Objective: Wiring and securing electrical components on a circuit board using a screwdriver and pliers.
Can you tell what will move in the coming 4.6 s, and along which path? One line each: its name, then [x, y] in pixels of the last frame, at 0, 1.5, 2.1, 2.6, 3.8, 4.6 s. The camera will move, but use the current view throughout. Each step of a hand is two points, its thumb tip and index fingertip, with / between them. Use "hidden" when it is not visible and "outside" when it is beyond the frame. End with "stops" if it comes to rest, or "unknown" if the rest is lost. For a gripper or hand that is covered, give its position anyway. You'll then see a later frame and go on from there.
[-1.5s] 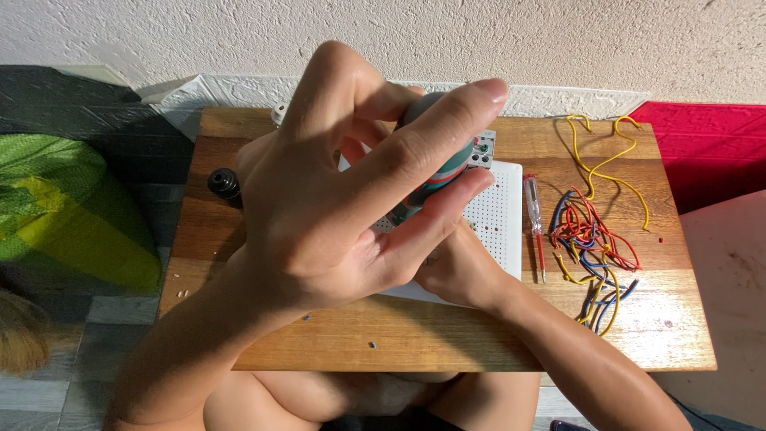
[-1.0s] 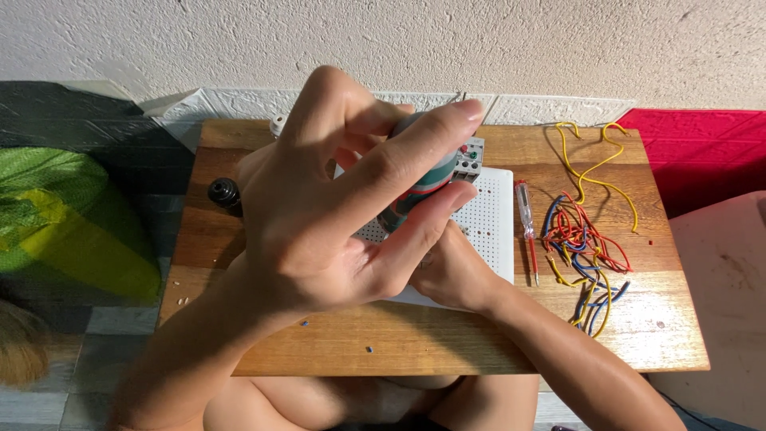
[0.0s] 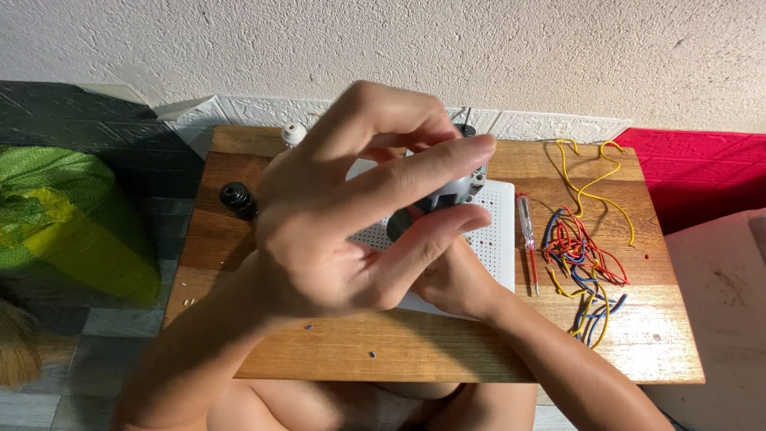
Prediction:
green and gray screwdriver: [426, 206] [433, 189] [427, 172] [422, 169] [421, 171] [418, 178]
left hand: [482, 216]/[482, 143] [435, 199]/[472, 161] [461, 191]/[474, 130] [469, 160]/[454, 107] [472, 153]/[448, 114] [487, 199]/[441, 121]
right hand: [408, 261]/[389, 219] [404, 264]/[410, 264] [405, 264]/[403, 267] [408, 265]/[410, 267] [411, 264]/[415, 267] [412, 265]/[418, 268]

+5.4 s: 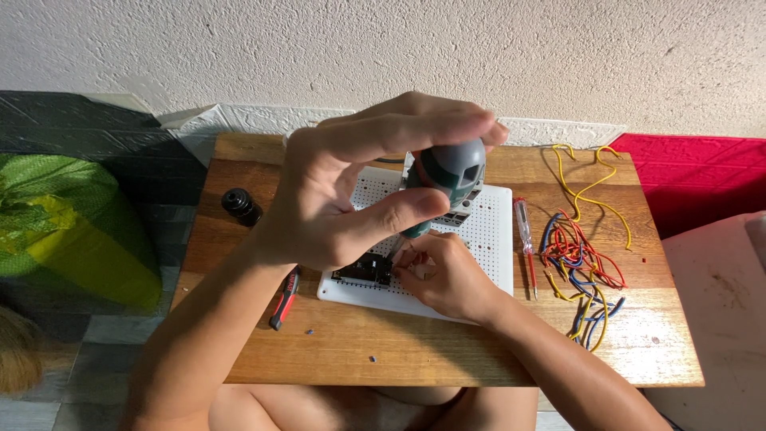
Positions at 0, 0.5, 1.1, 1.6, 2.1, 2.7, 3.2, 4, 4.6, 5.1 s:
green and gray screwdriver: [438, 186] [425, 189] [425, 164] [408, 184] [422, 178] [418, 187] [435, 182] [432, 184] [417, 207] [431, 191]
left hand: [449, 200]/[479, 131] [473, 181]/[443, 131] [431, 170]/[451, 109] [468, 195]/[431, 128] [422, 160]/[445, 128] [474, 181]/[447, 134] [436, 185]/[462, 143] [459, 196]/[466, 149] [456, 231]/[458, 162] [459, 210]/[482, 166]
right hand: [401, 271]/[397, 272] [412, 271]/[415, 271] [402, 271]/[401, 267] [407, 269]/[403, 270] [401, 270]/[397, 262] [415, 268]/[428, 272] [399, 269]/[404, 273] [408, 266]/[409, 269] [388, 249]/[377, 218] [404, 262]/[403, 255]

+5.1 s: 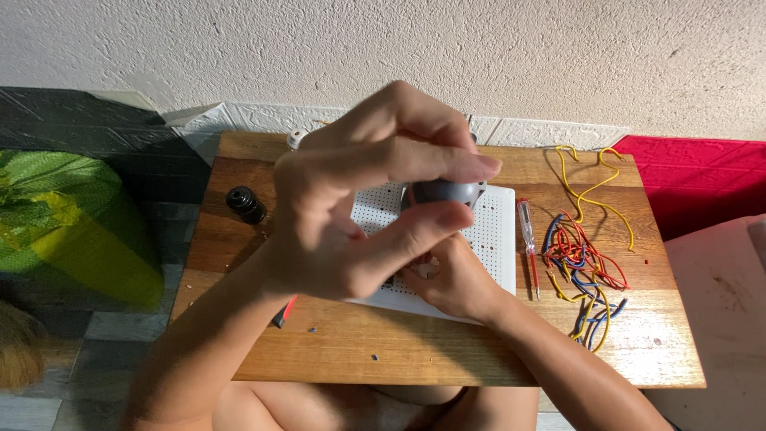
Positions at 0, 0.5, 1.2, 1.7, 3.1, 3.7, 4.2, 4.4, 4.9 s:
green and gray screwdriver: [436, 196] [413, 188] [421, 188] [419, 205] [428, 181] [435, 197] [409, 183] [416, 171] [422, 191]
left hand: [463, 216]/[487, 171] [459, 216]/[446, 142] [434, 172]/[451, 133] [488, 193]/[446, 149] [472, 194]/[464, 147] [451, 240]/[470, 174] [464, 161]/[444, 120] [462, 169]/[453, 121] [424, 191]/[449, 138]
right hand: [405, 265]/[404, 258] [410, 269]/[406, 272] [400, 271]/[398, 262] [410, 272]/[418, 269] [408, 271]/[407, 273] [401, 267]/[386, 246] [410, 271]/[411, 273] [405, 270]/[402, 269] [400, 272]/[406, 275]

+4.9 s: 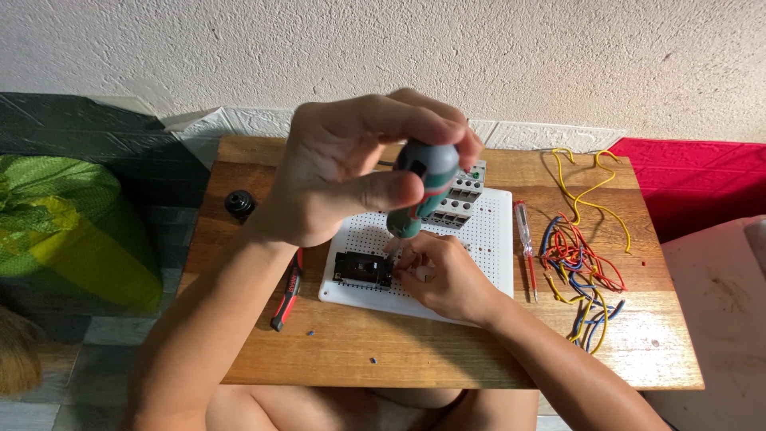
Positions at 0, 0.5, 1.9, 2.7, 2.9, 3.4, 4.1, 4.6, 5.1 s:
green and gray screwdriver: [419, 192] [416, 182] [423, 205] [418, 201] [420, 211] [418, 198] [413, 182] [414, 192] [415, 197]
left hand: [421, 192]/[445, 140] [468, 165]/[437, 117] [475, 207]/[472, 148] [440, 228]/[476, 170] [432, 241]/[481, 179] [442, 216]/[471, 189] [451, 200]/[463, 144] [441, 217]/[476, 127] [440, 227]/[476, 134]
right hand: [400, 274]/[405, 276] [411, 272]/[414, 273] [411, 271]/[418, 271] [401, 271]/[400, 265] [404, 272]/[409, 274] [394, 295]/[396, 272] [375, 295]/[387, 270] [377, 295]/[375, 266] [377, 296]/[375, 259]

